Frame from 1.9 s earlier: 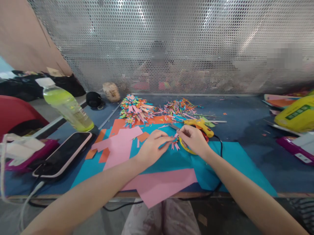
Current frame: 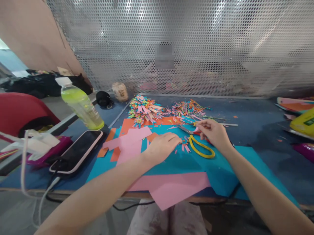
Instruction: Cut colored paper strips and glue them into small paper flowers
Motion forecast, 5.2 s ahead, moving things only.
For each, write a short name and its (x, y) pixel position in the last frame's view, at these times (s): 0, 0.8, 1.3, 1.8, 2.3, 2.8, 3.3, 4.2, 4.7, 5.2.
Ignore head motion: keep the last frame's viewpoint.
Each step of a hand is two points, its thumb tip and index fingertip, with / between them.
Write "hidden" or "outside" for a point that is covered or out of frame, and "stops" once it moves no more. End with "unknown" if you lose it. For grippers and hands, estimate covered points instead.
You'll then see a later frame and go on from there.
narrow pink paper strip: (196, 129) (185, 139) (183, 140) (185, 138) (187, 138) (185, 138) (186, 136) stops
left hand: (178, 144)/(181, 143) (185, 145)/(179, 131) (185, 145)/(183, 139) (183, 144)/(181, 137) (184, 146)/(182, 139) (185, 145)/(182, 139) (184, 141)/(180, 136) (183, 140)/(180, 133) stops
right hand: (197, 125)/(198, 126) (186, 137)/(186, 135) (184, 140)/(186, 142) (188, 134)/(189, 136) (190, 132)/(192, 133) (188, 134)/(190, 135) (190, 132)/(191, 134) stops

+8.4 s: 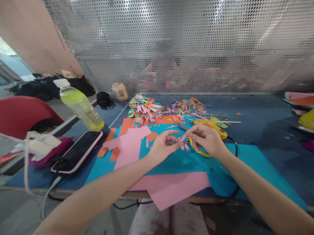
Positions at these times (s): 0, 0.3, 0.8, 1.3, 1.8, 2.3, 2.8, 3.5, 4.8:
narrow pink paper strip: (183, 138) (184, 137) (185, 137) (191, 130) (187, 132) (172, 132) stops
small orange paper piece: (151, 136) (151, 136) (151, 136) (151, 136) (151, 136) (151, 136) (153, 136) (154, 136) (164, 124)
left hand: (185, 144)/(181, 134) (184, 143)/(180, 133) (183, 142)/(181, 134) (184, 148)/(183, 140) (183, 159)/(190, 151) (185, 175)/(200, 175) (172, 149)/(180, 144) (152, 139)/(159, 130) (162, 124)/(160, 123)
right hand: (187, 134)/(189, 135) (189, 131)/(190, 133) (190, 131)/(191, 132) (195, 125)/(198, 127) (190, 128)/(192, 130) (180, 131)/(177, 127) (186, 134)/(180, 130) (186, 135)/(181, 131) (200, 142)/(203, 136)

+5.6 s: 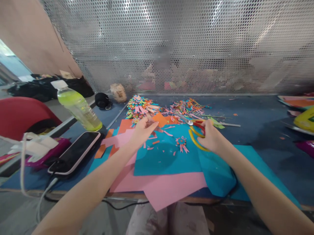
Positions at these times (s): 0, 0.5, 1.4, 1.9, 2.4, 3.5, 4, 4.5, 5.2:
yellow and red scissors: (195, 128) (190, 138) stops
small orange paper piece: (159, 120) (159, 117) (161, 120) (162, 121) (164, 123) (165, 126) (152, 131) stops
left hand: (160, 122)/(155, 124) (161, 121)/(153, 122) (164, 126)/(157, 127) (164, 125)/(157, 126) (166, 127)/(159, 128) (169, 131)/(163, 131) (152, 133)/(151, 132) (168, 146)/(172, 139) (168, 144)/(172, 137)
right hand: (196, 136)/(198, 127) (185, 142)/(189, 140) (183, 144)/(188, 141) (184, 144)/(192, 142) (183, 145)/(191, 142) (182, 144)/(193, 143) (184, 140)/(195, 139) stops

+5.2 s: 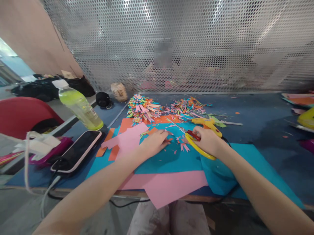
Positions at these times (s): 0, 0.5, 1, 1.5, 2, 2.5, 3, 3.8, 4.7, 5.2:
narrow orange paper strip: (168, 140) (166, 130) (161, 120) (161, 120) (162, 121) stops
left hand: (169, 142)/(172, 136) (164, 137)/(170, 131) (160, 122)/(156, 117) (161, 122)/(156, 118) (161, 123)/(157, 117) (161, 123)/(157, 115) (161, 123)/(157, 115) stops
right hand: (187, 139)/(196, 138) (186, 139)/(196, 137) (186, 139)/(192, 139) (183, 145)/(188, 144) (184, 146)/(187, 145) (184, 147)/(187, 145) (184, 146)/(188, 145) (183, 146)/(192, 145) stops

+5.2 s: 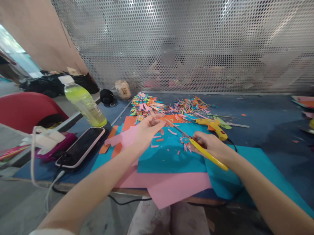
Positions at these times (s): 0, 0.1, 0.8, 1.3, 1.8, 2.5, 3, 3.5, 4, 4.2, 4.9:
yellow and red scissors: (193, 141) (193, 141) (193, 141) (193, 141) (193, 141) (198, 135) stops
narrow orange paper strip: (167, 121) (167, 121) (166, 123) (166, 124) (167, 126) (166, 127) (159, 122) hidden hidden hidden hidden
left hand: (165, 122)/(163, 116) (165, 122)/(163, 116) (167, 123)/(163, 115) (169, 125)/(161, 115) (171, 128)/(165, 119) (170, 129)/(166, 122) (160, 127)/(163, 123) (159, 137)/(152, 136) (163, 142)/(151, 139) (172, 158)/(172, 141) (164, 130)/(166, 129)
right hand: (189, 147)/(197, 146) (189, 148)/(197, 146) (189, 147)/(197, 146) (188, 147)/(197, 146) (188, 148)/(196, 146) (193, 137)/(203, 137) (195, 136)/(202, 134) stops

